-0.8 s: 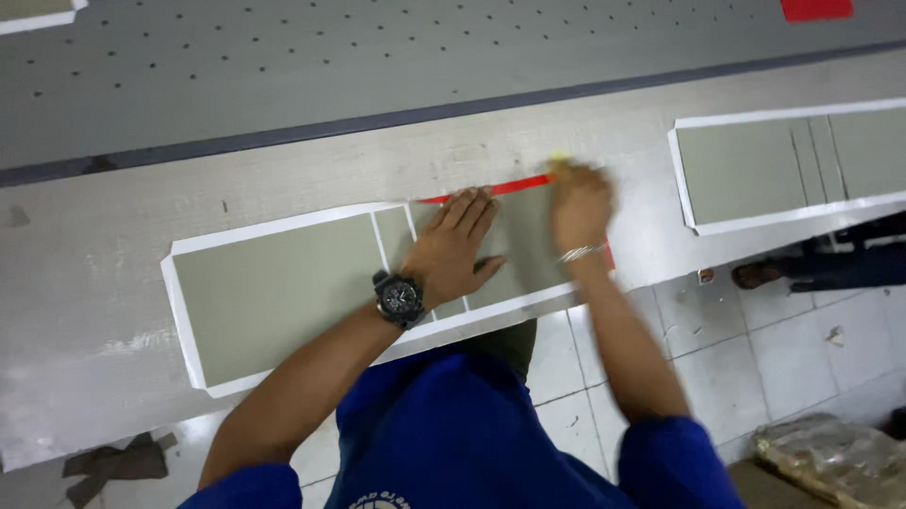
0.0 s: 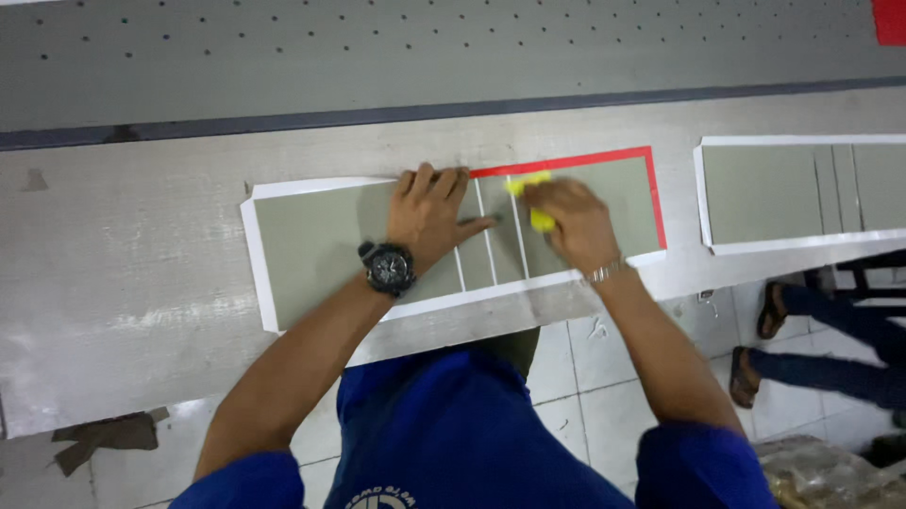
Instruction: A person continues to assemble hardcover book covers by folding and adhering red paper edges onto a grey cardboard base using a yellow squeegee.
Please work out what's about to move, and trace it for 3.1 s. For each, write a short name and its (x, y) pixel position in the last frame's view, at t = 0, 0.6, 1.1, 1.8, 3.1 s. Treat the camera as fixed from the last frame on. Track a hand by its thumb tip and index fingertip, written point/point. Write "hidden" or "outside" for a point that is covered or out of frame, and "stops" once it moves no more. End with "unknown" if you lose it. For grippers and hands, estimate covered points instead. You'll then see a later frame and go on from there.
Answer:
yellow squeegee: (535, 199) (504, 244) (580, 173) (614, 183) (434, 234)
grey book cover with red folded edges: (460, 238) (467, 242) (472, 241) (514, 240) (500, 236)
left hand: (496, 225)/(466, 174) (438, 182)/(437, 153) (210, 52)/(173, 26) outside (398, 241)/(396, 186)
right hand: (539, 206)/(523, 202) (509, 242)/(491, 236) (585, 187)/(577, 156) (616, 200)/(616, 170) (441, 243)/(425, 244)

